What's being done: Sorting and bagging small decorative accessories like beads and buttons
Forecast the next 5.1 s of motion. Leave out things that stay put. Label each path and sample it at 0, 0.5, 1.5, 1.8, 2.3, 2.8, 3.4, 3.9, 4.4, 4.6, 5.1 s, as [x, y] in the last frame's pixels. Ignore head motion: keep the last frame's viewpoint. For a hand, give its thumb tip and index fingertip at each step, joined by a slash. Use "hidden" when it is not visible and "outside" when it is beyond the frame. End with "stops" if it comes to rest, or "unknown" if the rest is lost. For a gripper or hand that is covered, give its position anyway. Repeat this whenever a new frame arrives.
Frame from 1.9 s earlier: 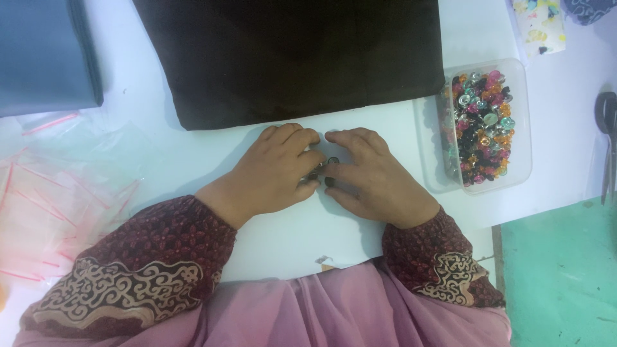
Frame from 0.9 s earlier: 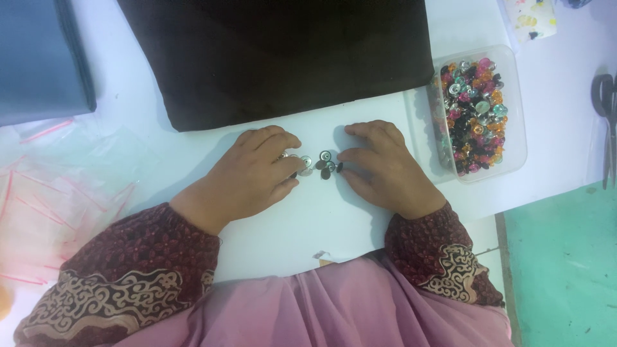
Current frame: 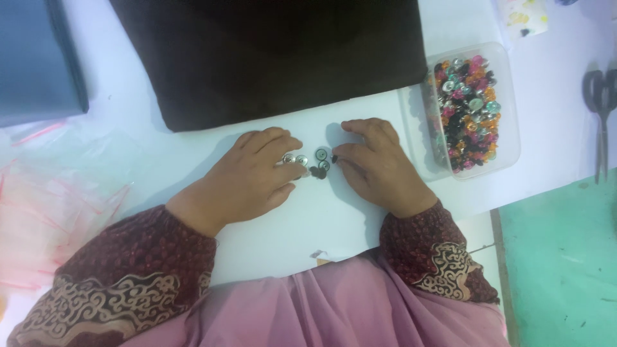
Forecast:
left hand: [291, 185]/[296, 172] [335, 202]/[345, 182] [475, 120]/[500, 104] [463, 99]/[473, 96] [373, 140]/[379, 143] [272, 141]/[277, 141] [279, 165]/[282, 168] [273, 199]/[277, 198] [279, 193]/[279, 186] [292, 190]/[290, 183] [286, 177]/[283, 175]
right hand: [342, 157]/[337, 153] [358, 178]/[359, 176] [485, 108]/[500, 96] [486, 95]/[487, 80] [472, 95]/[474, 84] [465, 111]/[454, 93] [484, 104]/[472, 98] [303, 191]/[305, 192] [355, 158]/[344, 160] [337, 175]/[333, 162] [317, 173]/[313, 166]

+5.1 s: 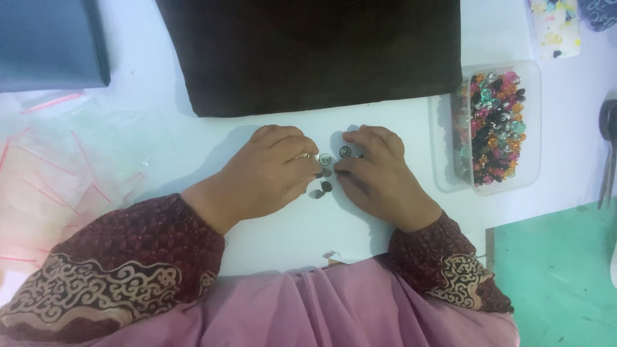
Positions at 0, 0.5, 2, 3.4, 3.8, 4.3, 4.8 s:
left hand: [313, 175]/[310, 172] [314, 184]/[315, 176] [306, 188]/[298, 182] [307, 209]/[299, 213] [308, 200]/[301, 196] [297, 176]/[312, 150] [299, 195]/[321, 168]
right hand: [341, 173]/[338, 165] [387, 150]/[376, 151] [339, 203]/[341, 205] [334, 217]/[330, 212] [493, 171]/[483, 179] [424, 154]/[415, 149] [354, 162]/[348, 151]

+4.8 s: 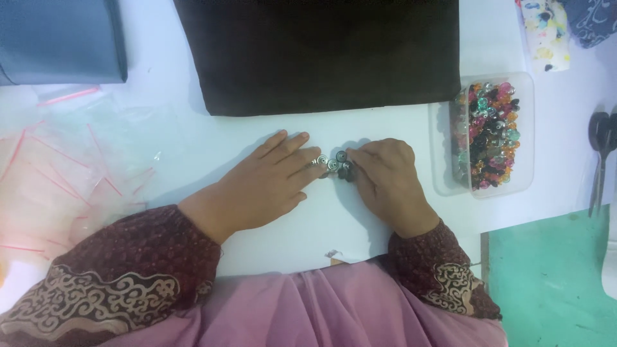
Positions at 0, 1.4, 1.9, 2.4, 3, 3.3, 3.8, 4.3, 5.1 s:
small clear zip bag with red seal: hidden hidden [118, 179] [141, 179] [458, 98] [466, 14] [458, 68] [447, 98] [430, 91]
silver metal button: [346, 166] hidden hidden hidden hidden hidden [360, 174] stops
left hand: [301, 193]/[323, 168] [233, 283]/[237, 256] [113, 274]/[94, 257] [131, 275]/[115, 259] [439, 207]/[423, 163] [434, 50]/[431, 67] [420, 90]/[410, 91] [435, 114]/[407, 121] [404, 81]/[403, 90]
right hand: [355, 162]/[349, 152] [320, 210]/[312, 210] [147, 174]/[123, 153] [162, 176]/[165, 179] [473, 229]/[425, 194] [425, 113]/[440, 94] [477, 80]/[525, 5] [439, 88]/[475, 53] [431, 72]/[462, 86]

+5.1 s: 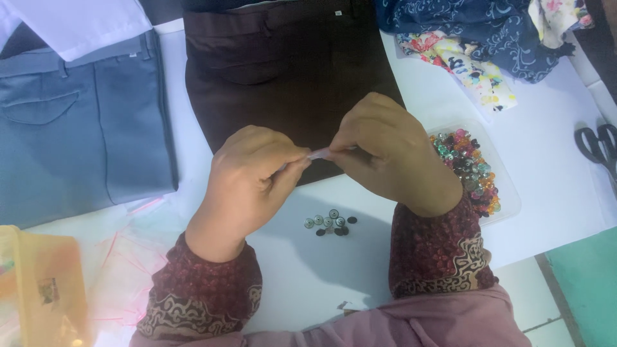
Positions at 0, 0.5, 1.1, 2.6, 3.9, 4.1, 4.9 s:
small clear zip bag with red seal: [320, 155] [309, 150] [306, 144] [302, 129] [314, 141] [312, 150] [303, 205]
left hand: [306, 154]/[305, 158] [298, 150]/[291, 158] [293, 145]/[294, 154] [305, 135]/[306, 103] [319, 142]/[314, 116] [326, 149]/[312, 127] [320, 214]/[306, 190]
right hand: [322, 145]/[335, 149] [320, 137]/[325, 145] [303, 158]/[315, 151] [302, 143]/[303, 136] [309, 150]/[313, 127] [305, 154]/[310, 138] [352, 210]/[370, 217]

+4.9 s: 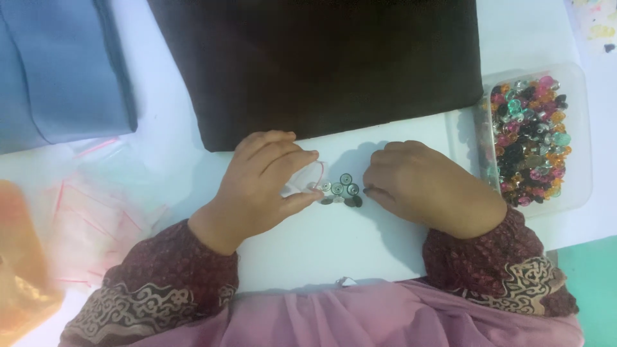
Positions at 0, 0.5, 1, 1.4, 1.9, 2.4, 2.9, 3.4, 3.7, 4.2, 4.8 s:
small clear zip bag with red seal: [305, 177] [313, 196] [299, 178] [301, 180] [307, 187] [296, 177] [297, 179] [287, 165] [302, 179] [287, 169] [315, 195]
dark round metal button: [357, 201] [357, 201] [357, 201] [357, 201] [357, 201] [357, 201] [357, 201] [358, 202] [352, 189] hidden hidden
dark round metal button: [350, 202] [350, 202] [350, 202] [350, 202] [350, 202] [350, 202] [350, 202] [350, 202] [350, 202] [354, 199] [333, 193]
left hand: [326, 191]/[310, 158] [332, 211]/[326, 175] [320, 194]/[305, 155] [317, 192]/[313, 157] [324, 203]/[318, 167] [319, 192]/[302, 155] [322, 196]/[308, 157] [311, 181]/[289, 143] [325, 203]/[311, 156] [311, 188]/[292, 142] [333, 216]/[329, 174]
right hand: [368, 184]/[390, 196] [332, 201]/[332, 191] [346, 196]/[345, 183] [361, 185]/[363, 184] [350, 187]/[344, 185] [343, 186]/[355, 193] [345, 191]/[344, 180] [359, 200]/[376, 210] [349, 190]/[354, 183] [354, 214]/[358, 199] [337, 209]/[338, 189]

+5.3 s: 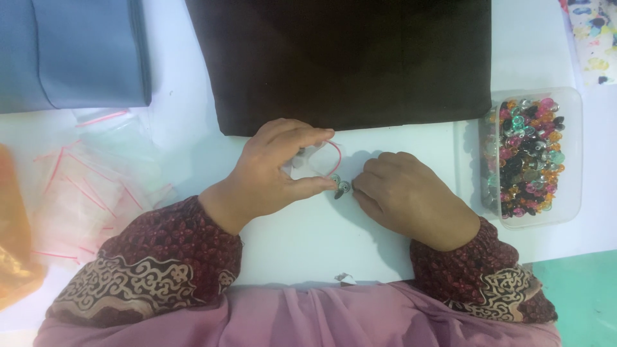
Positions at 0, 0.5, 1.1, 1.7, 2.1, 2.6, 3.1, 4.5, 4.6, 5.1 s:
small clear zip bag with red seal: [316, 160] [318, 165] [314, 162] [315, 164] [322, 179] [312, 160] [321, 174] [311, 161] stops
left hand: [335, 185]/[328, 136] [338, 187]/[332, 143] [335, 181]/[330, 139] [336, 184]/[330, 141] [338, 203]/[341, 160] [334, 183]/[328, 135] [341, 197]/[340, 152] [334, 185]/[324, 135] [333, 180]/[323, 130] [332, 182]/[326, 135]
right hand: [354, 191]/[369, 193] [353, 180]/[355, 180] [358, 184]/[360, 174] [355, 182]/[357, 180] [355, 189]/[357, 180] [341, 196]/[354, 199] [365, 190]/[364, 177] [321, 177]/[331, 191] [318, 187]/[318, 184] [339, 189]/[338, 186]

